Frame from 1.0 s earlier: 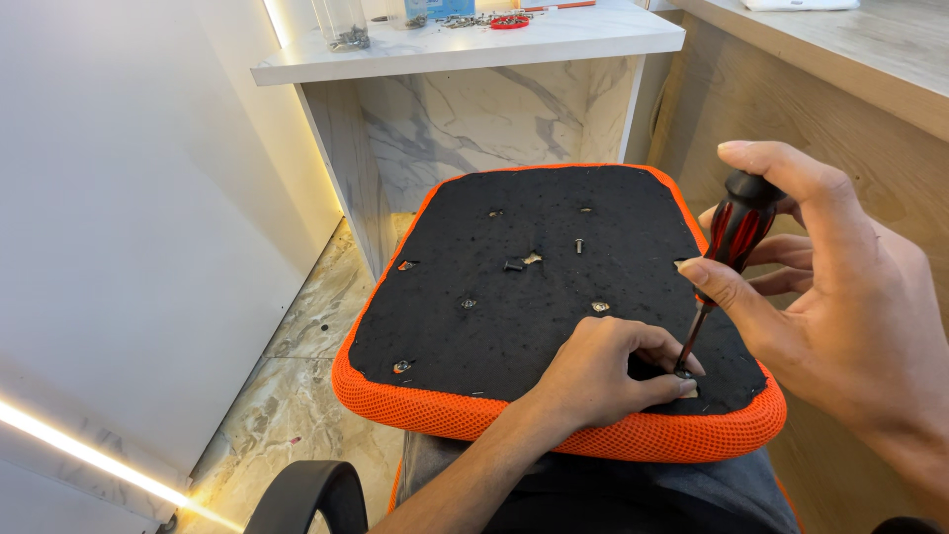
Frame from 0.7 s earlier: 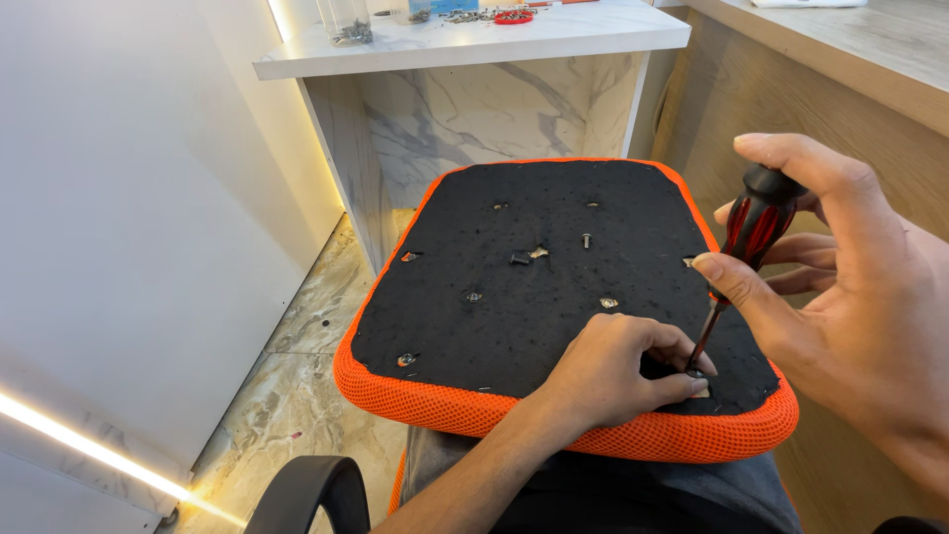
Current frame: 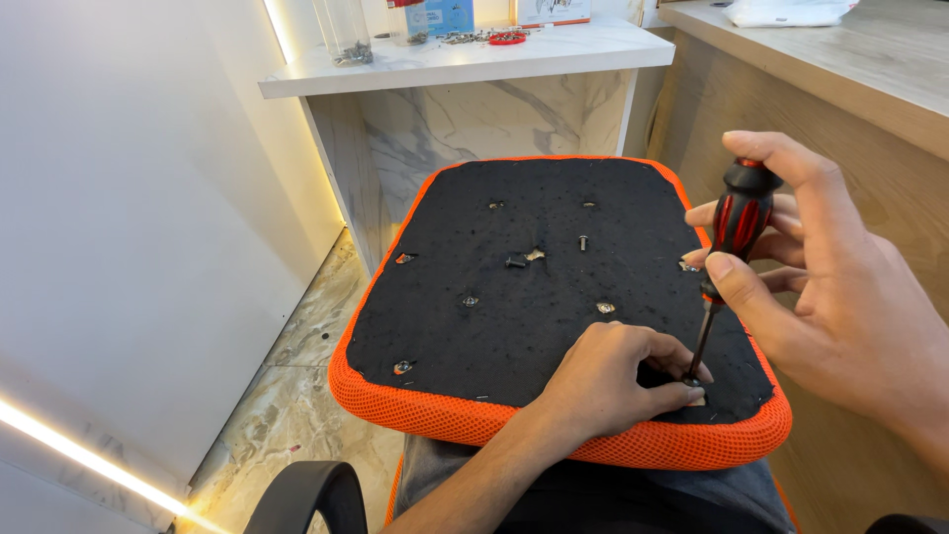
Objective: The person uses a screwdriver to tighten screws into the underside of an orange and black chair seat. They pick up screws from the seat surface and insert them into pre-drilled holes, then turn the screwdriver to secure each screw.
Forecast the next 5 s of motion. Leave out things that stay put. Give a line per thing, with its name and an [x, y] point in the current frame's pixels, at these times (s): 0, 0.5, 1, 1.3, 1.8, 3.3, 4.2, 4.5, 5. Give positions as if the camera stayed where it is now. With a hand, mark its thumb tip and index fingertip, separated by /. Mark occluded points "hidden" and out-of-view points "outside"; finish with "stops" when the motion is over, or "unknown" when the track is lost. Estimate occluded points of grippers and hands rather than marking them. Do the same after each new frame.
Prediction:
red and black screwdriver: [733, 246] [746, 250] [734, 251] [752, 249] [747, 250] [750, 252] [741, 250] [703, 256] [699, 250]
left hand: [699, 400]/[698, 381] [706, 407]/[696, 383] [703, 401]/[696, 382] [705, 402]/[697, 382] [661, 375]/[673, 320] unknown
right hand: [709, 259]/[743, 140] [723, 261]/[759, 145] [711, 271]/[757, 158] [726, 261]/[758, 139] [715, 268]/[768, 148] [714, 253]/[768, 145] [720, 246]/[748, 142] [671, 262]/[708, 160] [670, 256]/[681, 148]

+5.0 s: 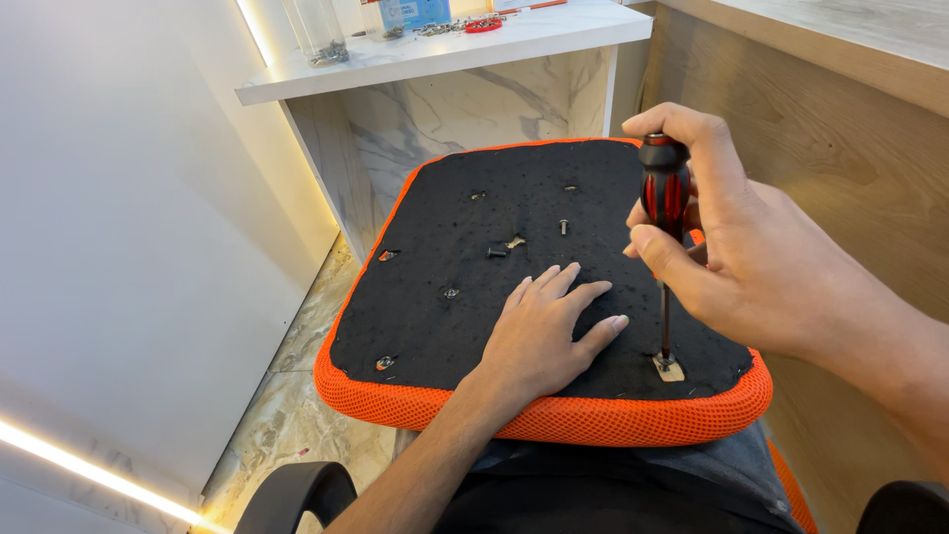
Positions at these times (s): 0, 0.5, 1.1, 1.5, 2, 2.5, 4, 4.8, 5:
red and black screwdriver: [664, 228] [686, 222] [672, 234] [680, 231] [690, 227] [692, 226] [693, 236] [699, 232] [692, 236]
small dark screw: [666, 363] [672, 363] [674, 363] [677, 362] [680, 360] [678, 360] [690, 364] [692, 364] [679, 365]
right hand: [636, 236]/[639, 125] [660, 220]/[663, 109] [642, 253]/[666, 133] [649, 249]/[675, 130] [656, 235]/[672, 109] [664, 226]/[676, 112] [668, 250]/[672, 128] [660, 227]/[667, 105] [662, 241]/[688, 134]

